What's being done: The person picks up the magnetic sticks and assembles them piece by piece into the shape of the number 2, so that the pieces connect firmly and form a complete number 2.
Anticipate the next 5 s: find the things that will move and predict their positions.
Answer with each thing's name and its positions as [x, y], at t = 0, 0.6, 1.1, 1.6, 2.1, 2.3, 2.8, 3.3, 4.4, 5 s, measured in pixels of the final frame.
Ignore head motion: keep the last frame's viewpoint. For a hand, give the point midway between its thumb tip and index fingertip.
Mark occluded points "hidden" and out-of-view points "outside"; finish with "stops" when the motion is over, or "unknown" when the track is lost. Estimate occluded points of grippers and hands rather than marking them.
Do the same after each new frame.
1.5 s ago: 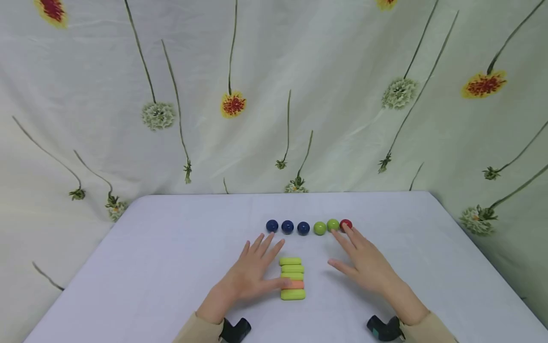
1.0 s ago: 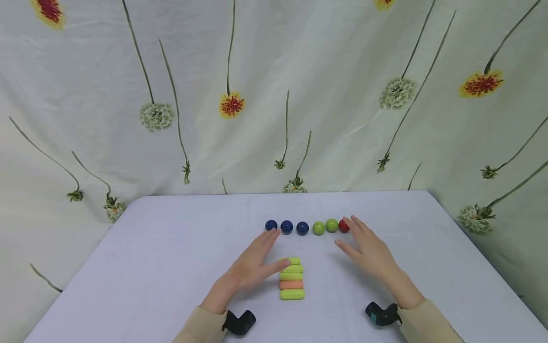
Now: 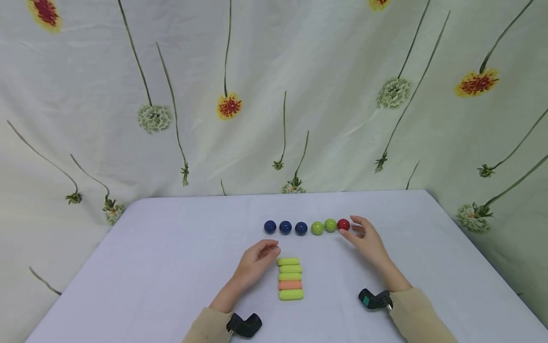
red magnetic ball: [343, 225] [343, 225] [343, 225] [344, 225] [344, 226] [346, 228] [343, 232] [332, 243] [317, 255] [314, 258]
left hand: [268, 246] [271, 254] [272, 257] [273, 257] [272, 256] [273, 256] [272, 255] [272, 253] [274, 255] [277, 257]
right hand: [335, 223] [335, 223] [334, 223] [333, 222] [334, 224] [335, 226] [331, 231] [320, 243] [305, 255] [303, 258]

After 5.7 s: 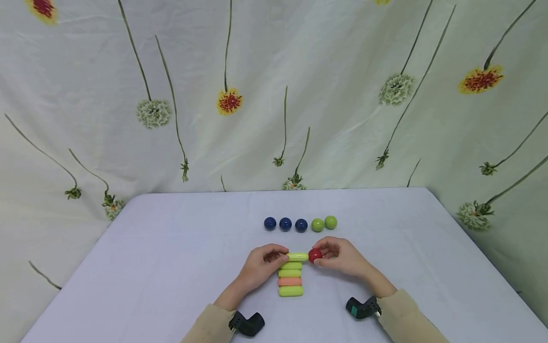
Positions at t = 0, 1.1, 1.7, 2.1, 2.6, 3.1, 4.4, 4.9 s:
red magnetic ball: [315, 255] [328, 247] stops
yellow-green magnetic stick: [297, 257] [310, 248] stops
blue magnetic ball: [270, 224] [270, 224] [270, 224] [270, 224] [270, 224] [270, 224] [274, 227] [281, 233]
left hand: [277, 255] [275, 252] [270, 243] [259, 228] [258, 217] [262, 217] [265, 225] [272, 229]
right hand: [303, 255] [316, 246] [319, 243] stops

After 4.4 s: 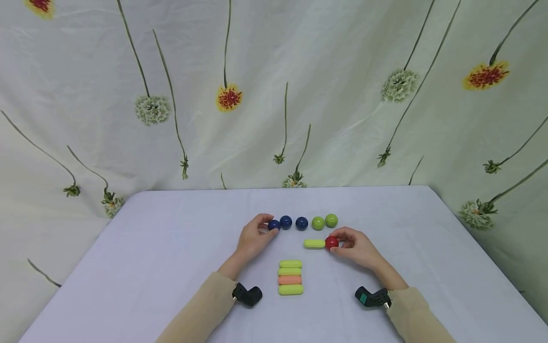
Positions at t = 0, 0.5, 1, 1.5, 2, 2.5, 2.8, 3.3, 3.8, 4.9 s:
blue magnetic ball: [274, 226] [281, 231] [289, 239] [292, 243] [293, 245] [293, 245] [294, 245] [296, 245] [294, 244] [291, 241]
left hand: [265, 223] [272, 228] [278, 236] [283, 241] [284, 244] [284, 243] [284, 244] [284, 243] [283, 241] [279, 239]

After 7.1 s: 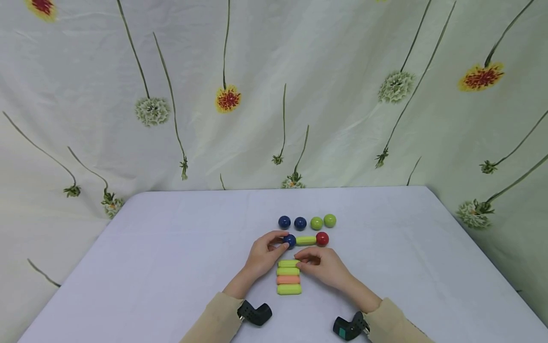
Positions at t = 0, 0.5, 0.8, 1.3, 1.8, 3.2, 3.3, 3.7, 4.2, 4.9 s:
yellow-green magnetic stick: [289, 264] [290, 264] [291, 263] [300, 261] [315, 252] [338, 245] [338, 245] [337, 244] [337, 244] [334, 249]
right hand: [285, 260] [286, 261] [286, 261] [295, 259] [310, 251] [333, 243] [334, 243] unknown

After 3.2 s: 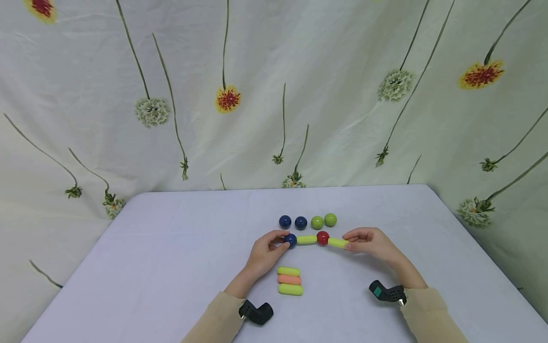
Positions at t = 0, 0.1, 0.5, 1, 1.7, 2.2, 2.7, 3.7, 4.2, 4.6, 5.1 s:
yellow-green magnetic stick: [338, 244] [338, 244] [338, 243] [337, 243] [334, 249] [331, 252] [329, 254] [326, 252] [326, 250] [323, 249] [322, 248]

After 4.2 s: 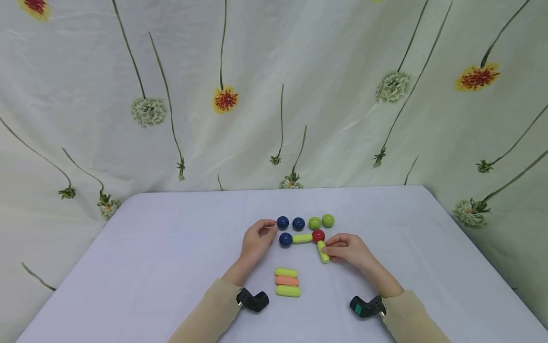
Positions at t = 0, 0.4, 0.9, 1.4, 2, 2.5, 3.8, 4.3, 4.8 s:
blue magnetic ball: [283, 223] [283, 223] [283, 223] [281, 221] [282, 216] [300, 239] [320, 263] stops
left hand: [266, 225] [267, 219] [273, 217] [271, 216] [270, 211] [290, 233] [310, 260] stops

